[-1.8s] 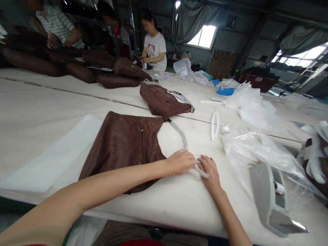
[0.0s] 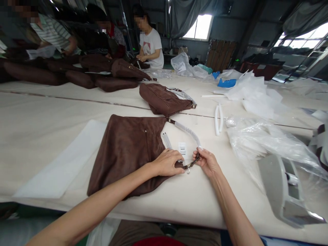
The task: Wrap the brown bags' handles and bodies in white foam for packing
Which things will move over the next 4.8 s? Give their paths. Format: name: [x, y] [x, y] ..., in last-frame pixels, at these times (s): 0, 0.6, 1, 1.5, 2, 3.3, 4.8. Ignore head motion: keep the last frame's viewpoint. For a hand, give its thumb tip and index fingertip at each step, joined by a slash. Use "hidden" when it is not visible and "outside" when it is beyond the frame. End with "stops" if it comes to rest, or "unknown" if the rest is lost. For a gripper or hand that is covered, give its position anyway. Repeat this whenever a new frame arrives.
brown shoulder bag: [131, 150] [129, 155] [134, 143] [146, 133] [144, 133] [130, 155] [131, 153]
small white foam sheet: hidden hidden hidden hidden hidden [241, 174] [186, 162]
left hand: [183, 172]/[184, 162] [191, 158]/[192, 158] [191, 157]/[191, 158] [193, 157]/[189, 162] [194, 160]/[190, 163] [190, 166]/[192, 167] [187, 166]/[189, 158]
right hand: [197, 149]/[197, 150] [200, 146]/[198, 148] [198, 148]/[194, 153] [253, 144]/[250, 145] [252, 144]/[254, 144] [252, 166]/[248, 168] [189, 161]/[188, 160]

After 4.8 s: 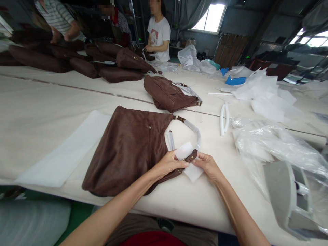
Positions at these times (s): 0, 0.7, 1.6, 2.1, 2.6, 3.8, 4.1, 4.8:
brown shoulder bag: [132, 147] [132, 147] [132, 148] [131, 145] [127, 148] [127, 147] [129, 143] [162, 128]
small white foam sheet: [189, 161] [191, 154] [187, 159] [183, 157] [181, 161] [180, 161] [181, 159] [190, 160]
left hand: [190, 166]/[191, 157] [190, 162]/[192, 161] [191, 166]/[192, 161] [188, 168]/[191, 165] [181, 170]/[184, 166] [182, 165]/[177, 164] [184, 163]/[179, 163] [191, 163]/[187, 165]
right hand: [192, 161]/[191, 159] [198, 164]/[197, 164] [185, 153]/[190, 154] [191, 160]/[191, 156] [186, 167]/[180, 162] [200, 155]/[198, 152] [196, 151]/[190, 155] [320, 203]/[312, 202]

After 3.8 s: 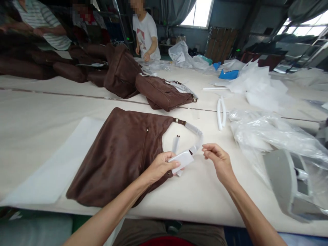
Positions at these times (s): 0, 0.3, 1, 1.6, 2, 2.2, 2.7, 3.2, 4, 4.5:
brown shoulder bag: [126, 152] [126, 148] [159, 129] [158, 130] [160, 132] [147, 138] [129, 153] [129, 153] [134, 143] [134, 147]
small white foam sheet: [181, 161] [182, 158] [191, 158] [190, 158] [190, 156] [189, 157] [190, 159] [189, 159] [185, 158] [188, 162]
strip of clear tape: hidden hidden hidden hidden [323, 225] [312, 241] [194, 167] [191, 163] hidden hidden
left hand: [184, 164]/[179, 164] [186, 162]/[181, 163] [193, 162]/[189, 163] [193, 161]/[189, 162] [194, 160]/[190, 161] [193, 160]/[190, 162] [192, 161]/[190, 165] [191, 161]/[191, 165] [187, 157]/[190, 160] [191, 161]/[190, 152]
right hand: [201, 153]/[199, 149] [197, 149]/[191, 153] [323, 187]/[315, 188] outside outside [313, 227]/[319, 242] [197, 165]/[198, 172] [191, 161]/[194, 169] [188, 157]/[184, 160] [185, 158]/[185, 162]

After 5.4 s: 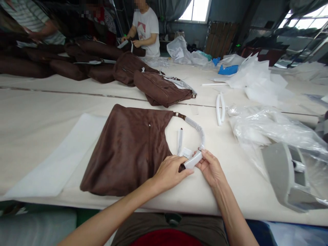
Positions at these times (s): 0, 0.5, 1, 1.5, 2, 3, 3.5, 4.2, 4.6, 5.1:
brown shoulder bag: [131, 147] [129, 155] [138, 145] [143, 149] [144, 137] [148, 128] [140, 152] [140, 148] [140, 149] [139, 153]
small white foam sheet: [193, 161] [199, 184] [202, 195] [202, 195] [202, 195] hidden hidden hidden hidden hidden
small white foam sheet: hidden hidden hidden hidden hidden hidden [191, 161] [191, 138] [192, 133] [193, 133]
left hand: [191, 169]/[189, 166] [190, 190]/[187, 189] [187, 142]/[187, 140] [196, 123]/[194, 118] [193, 139]/[189, 138] [194, 134]/[188, 139] [191, 132]/[188, 137] [190, 129]/[185, 134] stops
right hand: [202, 151]/[201, 152] [214, 172]/[211, 174] [230, 180]/[230, 175] [204, 139]/[202, 138] [215, 142]/[212, 140] [278, 137]/[271, 137] [194, 149]/[199, 155] [197, 136]/[196, 133] [193, 133]/[192, 137] [203, 128]/[204, 133]

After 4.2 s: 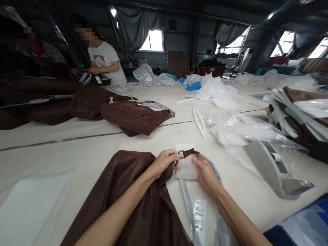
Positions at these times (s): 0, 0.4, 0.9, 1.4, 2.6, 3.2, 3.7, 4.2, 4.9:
brown shoulder bag: [128, 204] [127, 206] [127, 214] [119, 219] [122, 207] [126, 199] [126, 202] [122, 204] [125, 201]
small white foam sheet: [187, 164] [185, 158] [186, 157] [181, 158] [179, 150] [181, 151] [183, 152] [182, 157] [182, 160]
right hand: [192, 160]/[189, 156] [187, 158]/[185, 161] [194, 149]/[196, 152] [181, 148]/[183, 150] [184, 156]/[183, 159] [185, 154]/[186, 145] [186, 158]/[183, 157] [187, 158]/[180, 157] [190, 160]/[188, 164]

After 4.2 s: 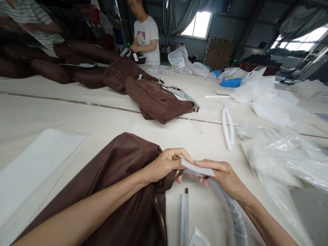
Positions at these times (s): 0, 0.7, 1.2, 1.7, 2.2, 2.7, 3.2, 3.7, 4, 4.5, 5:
brown shoulder bag: [110, 197] [115, 193] [136, 174] [152, 175] [155, 176] [120, 195] [116, 196] [123, 191] [125, 191] [123, 196] [118, 198]
small white foam sheet: [196, 168] [195, 171] [195, 168] [197, 168] [196, 167] [199, 172] [195, 172] [196, 173] [195, 174] [195, 176] [196, 178]
strip of clear tape: hidden hidden hidden hidden outside outside [198, 183] [196, 178] [195, 181] hidden hidden
left hand: [191, 165]/[191, 165] [196, 172]/[191, 165] [199, 172]/[188, 171] [203, 171]/[189, 169] [200, 171]/[187, 167] [197, 175]/[189, 171] [195, 174]/[190, 172] [195, 173]/[191, 175] [195, 174]/[191, 176] [197, 179]/[192, 179] [198, 182]/[189, 175]
right hand: [203, 172]/[194, 167] [206, 175]/[201, 180] outside outside outside outside [203, 184]/[201, 194] [200, 180]/[195, 186] [198, 183]/[194, 184] [199, 179]/[193, 177] [197, 183]/[196, 179]

